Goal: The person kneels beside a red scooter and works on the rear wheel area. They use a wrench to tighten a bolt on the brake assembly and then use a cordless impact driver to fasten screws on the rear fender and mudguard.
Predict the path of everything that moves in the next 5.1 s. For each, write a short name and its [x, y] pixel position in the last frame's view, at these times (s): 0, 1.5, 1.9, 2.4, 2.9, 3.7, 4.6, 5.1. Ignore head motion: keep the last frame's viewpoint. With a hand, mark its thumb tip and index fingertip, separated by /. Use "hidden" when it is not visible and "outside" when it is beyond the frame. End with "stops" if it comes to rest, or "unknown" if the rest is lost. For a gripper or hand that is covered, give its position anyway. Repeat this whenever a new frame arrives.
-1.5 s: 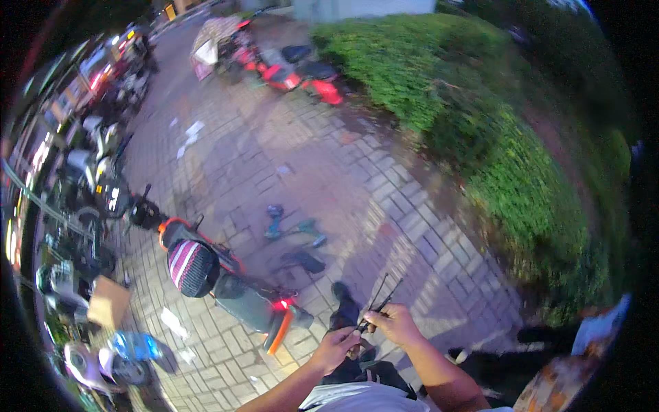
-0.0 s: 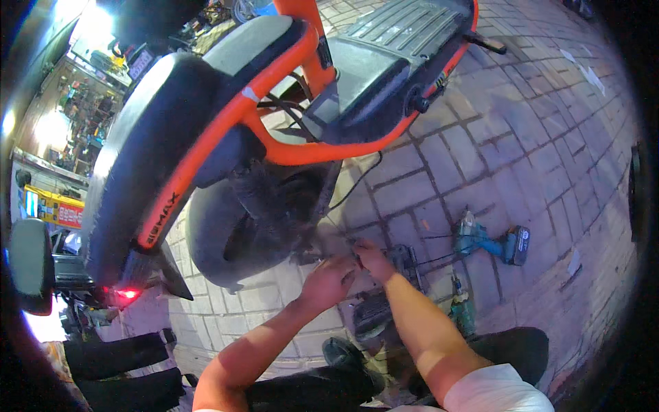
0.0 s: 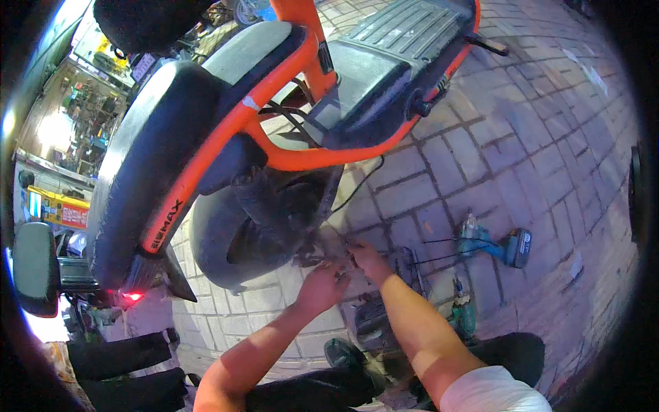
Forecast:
left hand: [349, 278]/[346, 260] [316, 206]/[313, 201] [325, 198]/[323, 197] [312, 186]/[309, 185] [321, 244]/[323, 237] [323, 242]/[327, 239] stops
right hand: [350, 249]/[345, 247] [337, 239]/[336, 237] [330, 244]/[331, 238] [324, 233]/[321, 241] [333, 246]/[334, 242] [340, 247]/[333, 240] stops

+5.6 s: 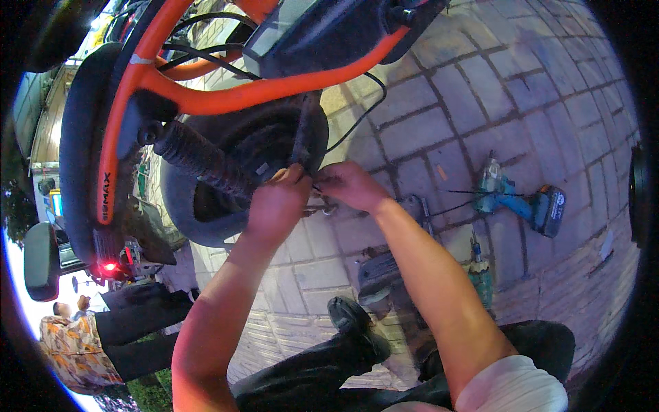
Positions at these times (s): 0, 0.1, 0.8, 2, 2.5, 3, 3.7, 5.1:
black zip tie: [312, 185] [312, 185] [311, 188] [319, 167] [325, 174] [318, 193] [337, 196] [337, 196]
black zip tie: [471, 192] [471, 192] [471, 192] [471, 192] [471, 192] [471, 192] [463, 141] [354, 94]
black brake cable: [366, 113] [366, 113] [366, 113] [366, 113] [366, 113] [366, 113] [366, 113] [339, 116]
left hand: [299, 191]/[302, 188] [298, 192]/[305, 185] [303, 199]/[306, 191] [330, 280]/[325, 265] [340, 246]/[341, 234] [324, 249]/[327, 236] [349, 228]/[346, 212] [261, 95]/[266, 95]
right hand: [319, 189]/[315, 184] [317, 185]/[313, 180] [313, 197]/[311, 196] [326, 173]/[330, 171] [339, 178]/[342, 176] [322, 206]/[330, 203] [462, 140]/[463, 137] [350, 82]/[352, 76]

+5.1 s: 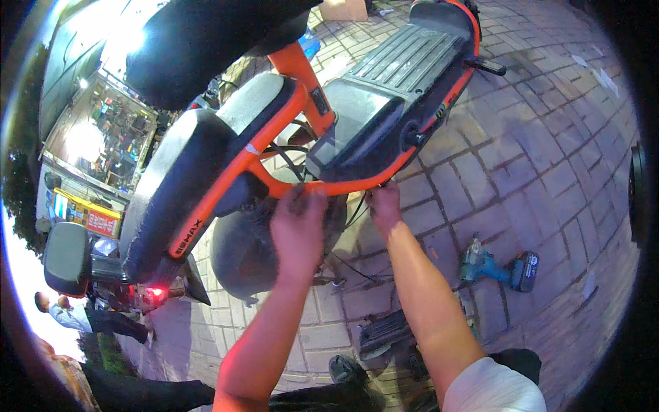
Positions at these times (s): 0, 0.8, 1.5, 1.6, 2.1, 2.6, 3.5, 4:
black zip tie: [373, 194] [386, 184] [464, 216] stops
black brake cable: [360, 209] [365, 204] [375, 198] stops
left hand: [320, 193]/[318, 191] [287, 120]/[286, 124] [261, 222]/[253, 199] [139, 179]/[145, 161] [139, 177]/[132, 153] [118, 179]/[117, 153] [114, 165]/[119, 145] [143, 173]/[138, 152]
right hand: [369, 181]/[371, 177] [363, 188]/[359, 188] [351, 163]/[352, 144] [295, 152]/[295, 127] [269, 155]/[258, 152] [273, 141]/[265, 135] [238, 133]/[226, 135] [262, 151]/[253, 140]

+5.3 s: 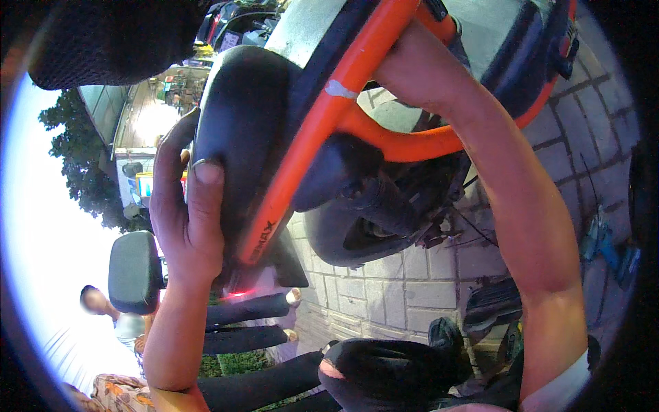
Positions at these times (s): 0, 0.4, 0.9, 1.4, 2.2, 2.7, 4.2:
left hand: [204, 164]/[193, 121] [209, 173]/[193, 129] [205, 183]/[193, 131] [212, 178]/[197, 125] [213, 178]/[201, 133] [282, 173]/[221, 107] [212, 220]/[204, 159]
right hand: [343, 51]/[333, 36] [337, 70]/[329, 55] [342, 69]/[337, 49] [341, 78]/[331, 66] [366, 85]/[356, 64] [413, 40]/[405, 17] [360, 125]/[348, 109]

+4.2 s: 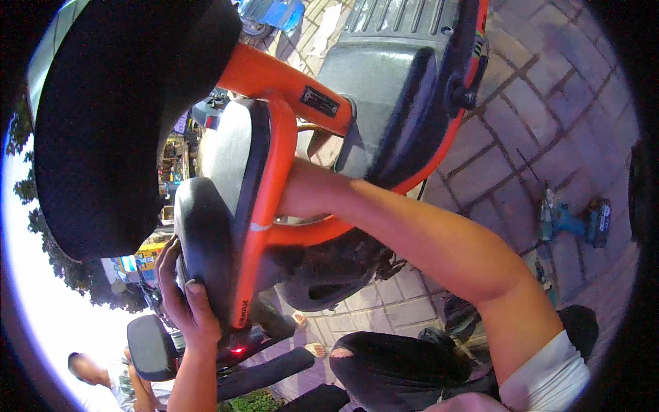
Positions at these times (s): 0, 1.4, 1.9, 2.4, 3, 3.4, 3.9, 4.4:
black zip tie: [530, 168] [530, 168] [530, 168] [525, 155] [446, 181] [429, 176] [410, 166] [415, 194]
black brake cable: [423, 190] [423, 190] [398, 209] [398, 267] [410, 185] [412, 176] [413, 167] [409, 168]
left hand: [190, 284]/[178, 248] [192, 278]/[177, 252] [186, 259]/[181, 233] [223, 316]/[194, 308] [436, 234]/[426, 218] [432, 218]/[421, 202] [410, 194]/[423, 191] [394, 184]/[402, 185]
right hand: [269, 202]/[260, 191] [336, 137]/[335, 120] [403, 170]/[394, 149] [533, 174]/[540, 158] [472, 215]/[473, 207] [452, 220]/[453, 215] [427, 210]/[429, 205] [443, 182]/[442, 190]

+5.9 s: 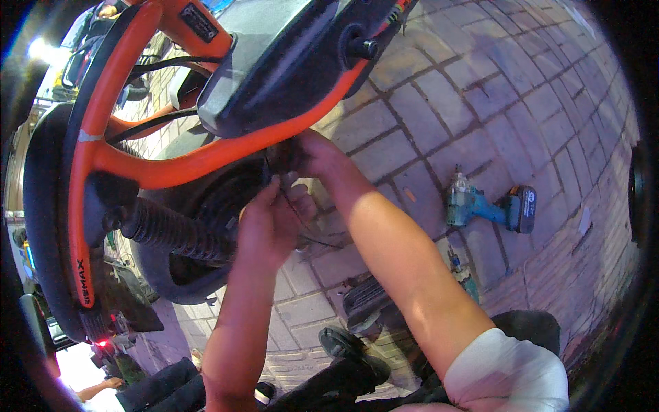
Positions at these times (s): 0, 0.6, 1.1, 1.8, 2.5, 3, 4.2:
black zip tie: [280, 187] [302, 149] [290, 160] [275, 163] [275, 167] [282, 168] [300, 157]
left hand: [273, 178]/[290, 176] [276, 156]/[285, 155] [272, 156]/[265, 140] [272, 160]/[272, 142] [274, 157]/[272, 154] [329, 193]/[327, 191] [305, 178]/[298, 159]
right hand: [283, 121]/[271, 130] [330, 147]/[323, 147] [303, 165]/[302, 150] [289, 159]/[288, 151] [283, 161]/[286, 150] [306, 163]/[307, 171] [330, 160]/[338, 166]

